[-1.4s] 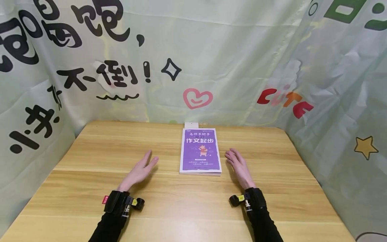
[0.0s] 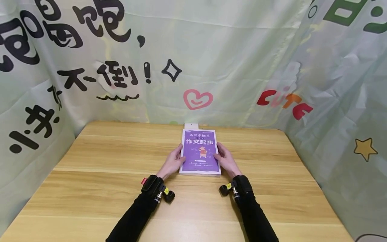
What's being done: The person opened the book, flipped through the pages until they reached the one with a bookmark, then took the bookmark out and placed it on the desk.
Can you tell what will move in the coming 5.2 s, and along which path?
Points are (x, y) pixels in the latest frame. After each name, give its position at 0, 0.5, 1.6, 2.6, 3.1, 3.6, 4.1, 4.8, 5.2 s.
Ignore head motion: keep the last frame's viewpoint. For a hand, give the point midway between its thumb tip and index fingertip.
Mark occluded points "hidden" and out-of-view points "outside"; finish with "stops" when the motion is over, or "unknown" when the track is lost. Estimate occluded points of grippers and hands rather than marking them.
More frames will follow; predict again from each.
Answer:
purple paperback book: (200, 153) (199, 153) (196, 166) (194, 173) (194, 174) (196, 171) stops
left hand: (186, 151) (187, 154) (181, 168) (179, 176) (179, 177) (189, 185) (191, 191) (192, 192) (194, 193)
right hand: (219, 148) (217, 151) (215, 164) (213, 171) unknown

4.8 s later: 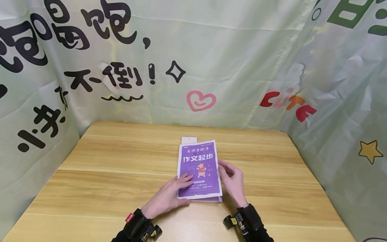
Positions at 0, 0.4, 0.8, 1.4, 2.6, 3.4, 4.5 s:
purple paperback book: (199, 171) (199, 171) (198, 171) (197, 171) (195, 171) (185, 170) (181, 170)
left hand: (195, 193) (197, 194) (201, 190) (199, 185) (180, 176) (168, 176) (183, 186)
right hand: (222, 165) (222, 162) (216, 163) (204, 168) (185, 182) (193, 185) (205, 194)

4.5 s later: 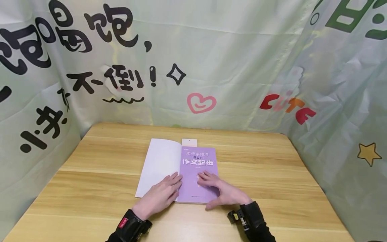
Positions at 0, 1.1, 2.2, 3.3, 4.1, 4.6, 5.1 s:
left hand: (183, 188) (188, 195) unknown
right hand: (205, 196) (205, 199) (206, 194) (209, 177) (203, 171) (198, 168) (188, 169)

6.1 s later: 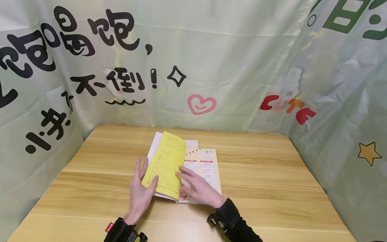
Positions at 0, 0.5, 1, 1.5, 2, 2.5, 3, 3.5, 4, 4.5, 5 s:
left hand: (151, 169) (152, 170) (168, 174) (174, 176) (184, 187) (189, 194) (190, 197) (190, 199) (190, 198) (188, 200) (190, 196)
right hand: (180, 182) (178, 188) (178, 193) (187, 191) (196, 200) (200, 200) (202, 203) (203, 200) (205, 193) (208, 182) (208, 174)

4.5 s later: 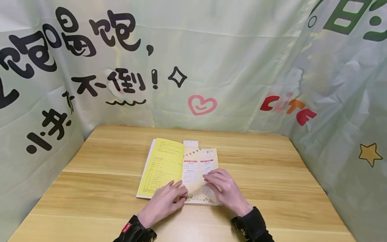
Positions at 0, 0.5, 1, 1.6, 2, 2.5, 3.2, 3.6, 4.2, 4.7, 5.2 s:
left hand: (188, 201) (191, 197) (191, 190) (190, 181) (184, 176) (173, 172) (160, 168) (159, 169) (164, 174) (172, 181) (176, 184)
right hand: (208, 182) (209, 175) (204, 174) (198, 176) (193, 177) (187, 179) (183, 185) (181, 189) (180, 193) (181, 194) (187, 196)

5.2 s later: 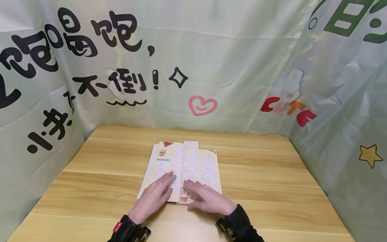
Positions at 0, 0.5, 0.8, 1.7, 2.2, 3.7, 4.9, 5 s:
left hand: (176, 184) (181, 189) (184, 193) (190, 202) (190, 201) (190, 195) unknown
right hand: (188, 196) (195, 202) (196, 202) (198, 201) (201, 193) (206, 169) (189, 177) (187, 180)

